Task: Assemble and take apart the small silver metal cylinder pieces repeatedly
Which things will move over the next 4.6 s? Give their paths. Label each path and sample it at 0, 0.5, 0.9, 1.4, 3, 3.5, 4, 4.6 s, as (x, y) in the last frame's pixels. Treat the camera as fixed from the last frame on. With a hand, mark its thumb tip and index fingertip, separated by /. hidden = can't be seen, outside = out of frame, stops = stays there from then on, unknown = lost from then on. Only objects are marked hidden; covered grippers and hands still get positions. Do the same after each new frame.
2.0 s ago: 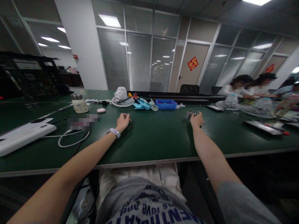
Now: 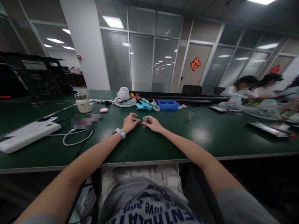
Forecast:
silver metal cylinder: (145, 119) (203, 112) (202, 115) (201, 119) stops
silver metal cylinder: (191, 115) (191, 115) (191, 115) (191, 115) (191, 115) (171, 116) (148, 118) (145, 118)
left hand: (141, 120)/(138, 116) (141, 122)/(138, 119) (139, 117)/(137, 119) (133, 114)/(132, 116) (134, 115)/(133, 117) (134, 115)/(133, 117) (142, 117)/(140, 113) (145, 117)/(141, 111)
right hand: (142, 124)/(143, 119) (200, 113)/(205, 111) (197, 111)/(206, 107) (139, 127)/(134, 124) (203, 114)/(202, 112) (189, 115)/(193, 113) (146, 118)/(148, 113) (143, 123)/(143, 112)

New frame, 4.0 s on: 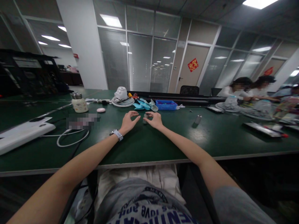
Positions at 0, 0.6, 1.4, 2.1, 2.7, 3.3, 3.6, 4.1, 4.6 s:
silver metal cylinder: (145, 118) (143, 118) (184, 110) (191, 116) stops
left hand: (140, 117)/(138, 113) (143, 117)/(139, 111) (135, 118)/(134, 117) (129, 116)/(132, 120) (130, 117)/(132, 122) stops
right hand: (144, 118)/(146, 113) (140, 123)/(140, 112) (183, 112)/(185, 107) (145, 121)/(144, 115) (160, 116)/(154, 114) (192, 112)/(189, 109) (192, 111)/(188, 109) (192, 112)/(188, 109) (188, 114)/(189, 110)

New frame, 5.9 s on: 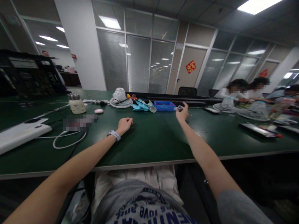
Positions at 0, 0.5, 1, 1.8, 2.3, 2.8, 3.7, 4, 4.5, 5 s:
silver metal cylinder: (180, 109) (142, 118) (140, 120) (177, 121) (198, 121) stops
silver metal cylinder: (189, 116) (189, 116) (189, 116) (189, 116) (189, 116) (189, 116) (189, 116) (189, 116) (188, 115) (149, 116)
tiny dark metal insert: (135, 124) (135, 124) (135, 124) (135, 124) (135, 124) (143, 118) hidden hidden hidden hidden
left hand: (131, 119)/(133, 124) (142, 120)/(142, 117) (137, 117)/(134, 113) (138, 124)/(135, 121) (126, 114)/(128, 118) (128, 115)/(128, 118) (129, 115)/(129, 118) (129, 116)/(129, 118) (130, 117)/(130, 119) (137, 118)/(136, 118)
right hand: (177, 110)/(182, 103) (139, 125)/(139, 114) (137, 125)/(138, 115) (196, 120)/(202, 116) (143, 121)/(139, 115) (148, 119)/(143, 117) (201, 117)/(199, 114) (201, 117)/(198, 115) (186, 118)/(186, 114) (148, 117)/(147, 108)

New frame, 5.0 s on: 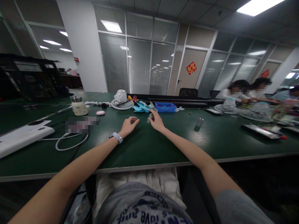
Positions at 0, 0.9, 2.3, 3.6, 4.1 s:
silver metal cylinder: (150, 118) (142, 122) (191, 119) stops
right hand: (149, 119)/(149, 109) (141, 127)/(142, 114) (138, 129)/(133, 127) (153, 122)/(147, 120) (192, 115)/(189, 112)

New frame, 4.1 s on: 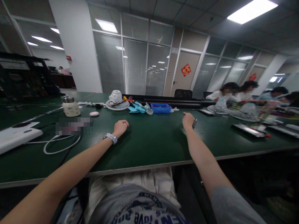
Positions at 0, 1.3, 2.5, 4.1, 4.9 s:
silver metal cylinder: (195, 123) (195, 121) (137, 121) hidden (192, 124)
left hand: (124, 125)/(128, 127) (125, 125)/(128, 127) (134, 122)/(135, 119) unknown
right hand: (186, 116)/(184, 113) (192, 122)/(194, 120) (134, 124)/(134, 119) (186, 117)/(193, 113) (182, 116)/(185, 113)

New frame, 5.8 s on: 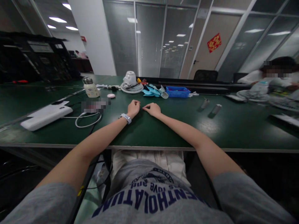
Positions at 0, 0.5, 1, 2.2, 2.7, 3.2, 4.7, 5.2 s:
silver metal cylinder: (217, 109) (217, 109) hidden (181, 100) (150, 107) (149, 106) (214, 108) hidden
left hand: (137, 103)/(139, 103) (138, 104)/(140, 103) (139, 104)/(140, 104) (142, 105)/(141, 104) (149, 102)/(149, 102) (146, 106)/(144, 106) (137, 104)/(138, 104) (138, 105)/(139, 104)
right hand: (141, 108)/(144, 108) (217, 97)/(219, 97) (220, 104)/(222, 104) (175, 101)/(179, 98) (146, 110)/(147, 107) (145, 110)/(147, 107) (147, 111)/(141, 111) (214, 100)/(212, 95)

